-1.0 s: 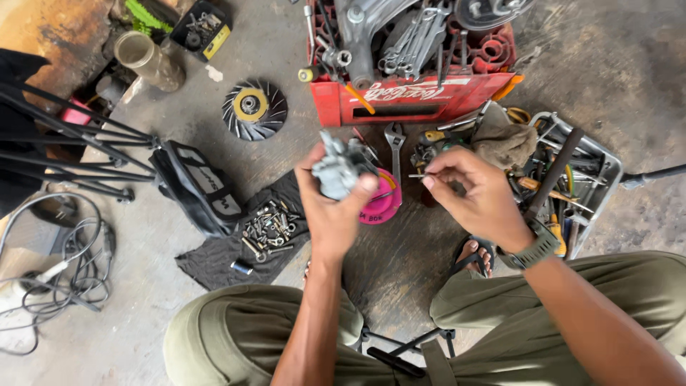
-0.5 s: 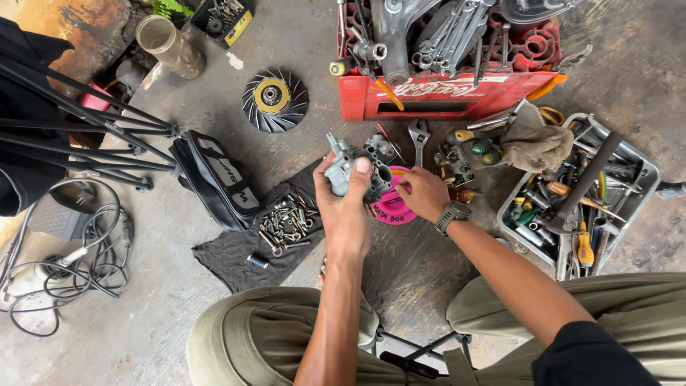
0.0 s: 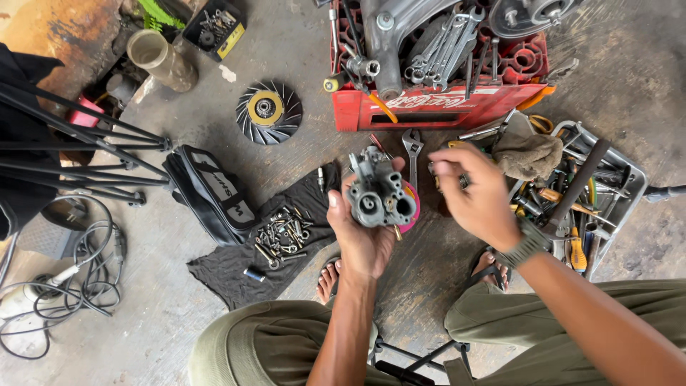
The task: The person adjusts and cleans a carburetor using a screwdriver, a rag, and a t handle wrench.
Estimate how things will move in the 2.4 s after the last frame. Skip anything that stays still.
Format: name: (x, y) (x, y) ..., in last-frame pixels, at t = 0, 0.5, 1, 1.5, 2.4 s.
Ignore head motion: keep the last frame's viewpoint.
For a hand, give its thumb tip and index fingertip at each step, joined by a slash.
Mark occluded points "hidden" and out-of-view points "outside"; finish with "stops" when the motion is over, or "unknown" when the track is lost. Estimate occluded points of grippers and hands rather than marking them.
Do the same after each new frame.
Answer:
grey metal carburetor body: (379, 193) (408, 214) (416, 222) (418, 221) (388, 197)
grey carburetor float bowl cover: (368, 199) (395, 224) (406, 231) (474, 213) (467, 201)
left hand: (330, 193)/(370, 172) (361, 200)/(400, 186) (377, 200)/(413, 191) (378, 197)/(412, 192) (346, 187)/(380, 172)
right hand: (444, 164)/(430, 157) (412, 257)/(424, 218) (405, 250)/(416, 226) (495, 228)/(487, 205) (489, 204)/(470, 198)

